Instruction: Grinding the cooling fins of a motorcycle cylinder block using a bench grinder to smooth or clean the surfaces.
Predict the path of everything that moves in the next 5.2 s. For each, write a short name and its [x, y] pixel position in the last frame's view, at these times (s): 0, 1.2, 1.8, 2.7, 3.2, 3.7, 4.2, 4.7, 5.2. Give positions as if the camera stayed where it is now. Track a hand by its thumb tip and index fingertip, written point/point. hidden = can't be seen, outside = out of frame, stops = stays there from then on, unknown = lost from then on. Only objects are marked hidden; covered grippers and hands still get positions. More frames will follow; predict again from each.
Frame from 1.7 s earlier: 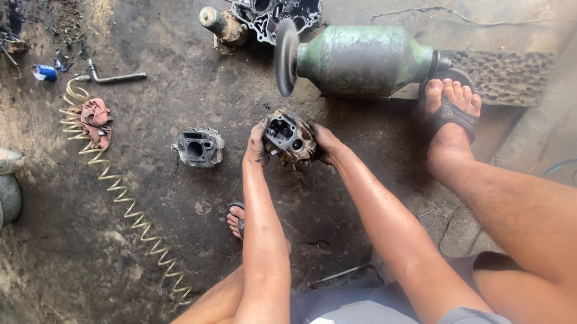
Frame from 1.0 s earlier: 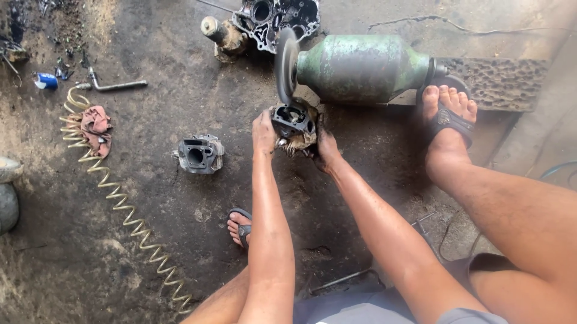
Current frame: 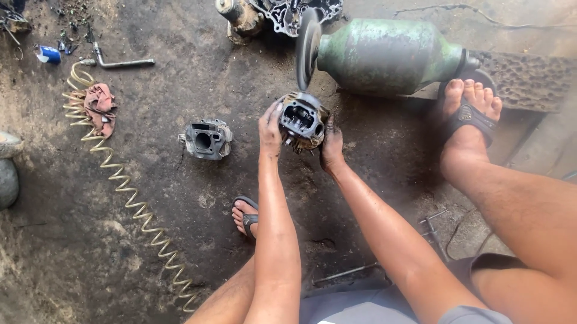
finned metal motorcycle cylinder head: [302, 121] [307, 116] [309, 115] [303, 120] [301, 118] [296, 116] [290, 112] [285, 109] [290, 105]
left hand: [279, 103]/[286, 97] [304, 118]/[299, 110] [307, 116]/[301, 111] [301, 124]/[291, 111] [303, 120]/[290, 106] [295, 118]/[283, 104] [284, 105]/[279, 107] [268, 106]/[271, 102] [264, 88]/[269, 84]
right hand: [331, 113]/[315, 123] [326, 110]/[325, 114] [331, 103]/[327, 109] [315, 116]/[320, 107] [313, 112]/[318, 102] [308, 111]/[312, 104] [303, 107]/[310, 103] [295, 111]/[307, 113] [298, 105]/[310, 112]

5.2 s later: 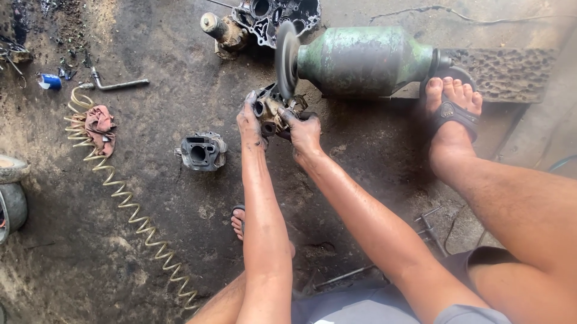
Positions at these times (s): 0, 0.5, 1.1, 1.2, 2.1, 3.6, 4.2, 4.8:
finned metal motorcycle cylinder head: [278, 112] [283, 116] [284, 110] [285, 111] [291, 117] [293, 127] [287, 123] [285, 129]
left hand: [251, 98]/[256, 93] [258, 102]/[265, 103] [264, 88]/[266, 96] [263, 93]/[267, 101] [275, 98]/[276, 107] [283, 114]/[284, 132] [273, 112]/[274, 126] [259, 120]/[279, 122]
right hand: [285, 112]/[299, 117] [289, 116]/[304, 122] [291, 107]/[295, 114] [292, 109]/[297, 117] [305, 118]/[304, 128] [297, 117]/[304, 125] [294, 101]/[290, 113] [281, 152]/[299, 116]

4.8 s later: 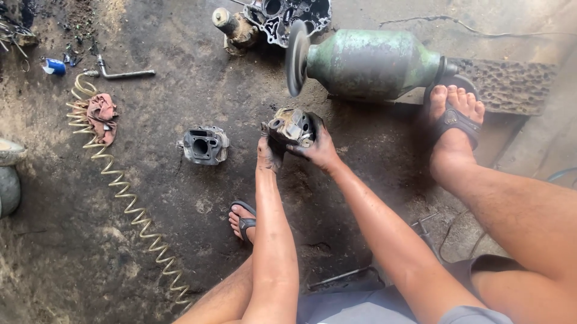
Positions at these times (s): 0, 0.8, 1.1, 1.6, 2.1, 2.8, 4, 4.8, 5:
finned metal motorcycle cylinder head: [291, 129] [304, 118] [304, 120] [298, 114] [287, 130] [299, 125] [300, 119] [295, 126] [291, 122]
left hand: [265, 118]/[284, 121] [290, 108]/[290, 110] [281, 99]/[298, 105] [273, 95]/[291, 99] [263, 120]/[270, 109] [297, 130]/[283, 121] [300, 111]/[288, 110] [296, 136]/[280, 126] [290, 128]/[276, 123]
right hand: [287, 151]/[305, 116] [288, 135]/[320, 115] [290, 132]/[315, 124] [286, 128]/[308, 116] [278, 153]/[300, 129] [314, 115]/[310, 113] [315, 98]/[314, 99] [308, 125]/[313, 106] [294, 136]/[309, 109]

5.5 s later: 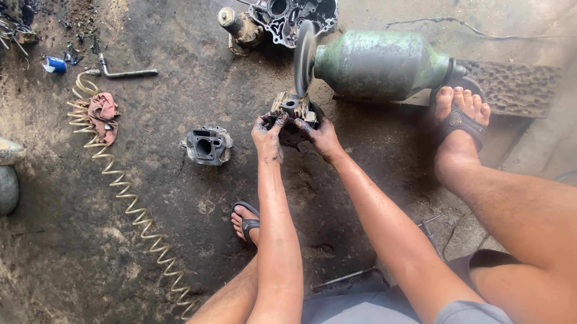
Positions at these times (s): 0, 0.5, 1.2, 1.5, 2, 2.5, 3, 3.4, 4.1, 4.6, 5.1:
finned metal motorcycle cylinder head: [292, 116] [291, 116] [293, 121] [304, 119] [308, 117] [308, 117] [311, 121] [308, 123] [307, 121] [309, 122] [296, 128]
left hand: [287, 115]/[275, 114] [284, 113]/[274, 114] [291, 130]/[274, 119] [303, 123]/[288, 113] [306, 117]/[292, 107] [308, 113]/[297, 105] [309, 126]/[298, 114] [302, 133]/[293, 117] [303, 122]/[294, 109] [302, 111]/[296, 114] [289, 116]/[280, 123]
right hand: [289, 124]/[305, 105] [286, 123]/[305, 103] [289, 141]/[306, 108] [303, 127]/[321, 108] [301, 122]/[320, 103] [306, 110]/[316, 105] [313, 125]/[324, 114] [305, 135]/[318, 112] [314, 119]/[319, 112] [318, 108]/[324, 120] [300, 113]/[309, 126]

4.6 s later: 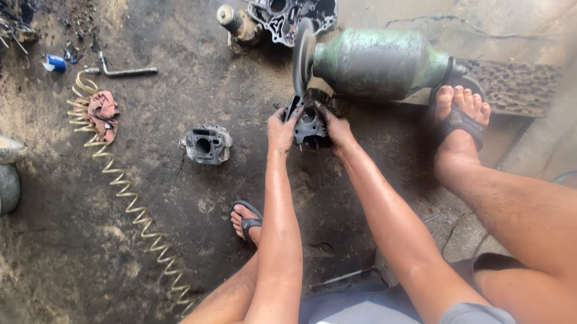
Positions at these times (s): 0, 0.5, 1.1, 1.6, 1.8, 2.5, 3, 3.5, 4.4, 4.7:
finned metal motorcycle cylinder head: [308, 121] [295, 127] [294, 121] [293, 125] [299, 121] [295, 127] [297, 122] [302, 121] [295, 119] [296, 120]
left hand: [302, 110]/[296, 113] [289, 114]/[280, 122] [264, 124]/[275, 111] [295, 124]/[276, 119] [307, 118]/[283, 110] [273, 114]/[295, 129] [286, 120]/[282, 115] [286, 107]/[285, 109] [274, 123]/[276, 116] [274, 122]/[277, 118]
right hand: [318, 107]/[323, 119] [299, 112]/[309, 125] [290, 141]/[312, 110] [290, 150]/[316, 114] [292, 143]/[316, 113] [292, 148]/[310, 113] [286, 129]/[319, 105] [299, 126]/[314, 125] [294, 141]/[315, 124] [292, 137]/[312, 123]

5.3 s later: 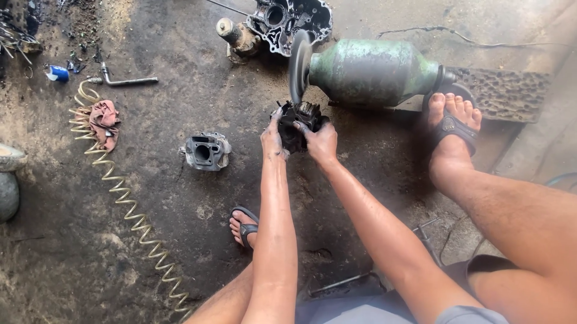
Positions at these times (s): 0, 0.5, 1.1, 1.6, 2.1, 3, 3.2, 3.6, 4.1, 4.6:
finned metal motorcycle cylinder head: [300, 125] [301, 125] [295, 123] [294, 124] [292, 119] [304, 126] [305, 126] [292, 124] [257, 145] [285, 133]
left hand: [277, 114]/[277, 116] [283, 107]/[283, 123] [275, 124]/[278, 116] [274, 116]/[280, 125] [270, 117]/[275, 123] [296, 121]/[290, 120] [295, 119]/[288, 118] [282, 121]/[277, 119] [250, 141]/[256, 126] [255, 154]/[258, 111]
right hand: [296, 127]/[310, 131] [299, 120]/[312, 129] [297, 140]/[309, 128] [294, 138]/[305, 124] [291, 132]/[303, 119] [304, 144]/[318, 134] [302, 142]/[317, 134] [293, 144]/[305, 128] [283, 150]/[284, 144] [283, 139]/[297, 115]

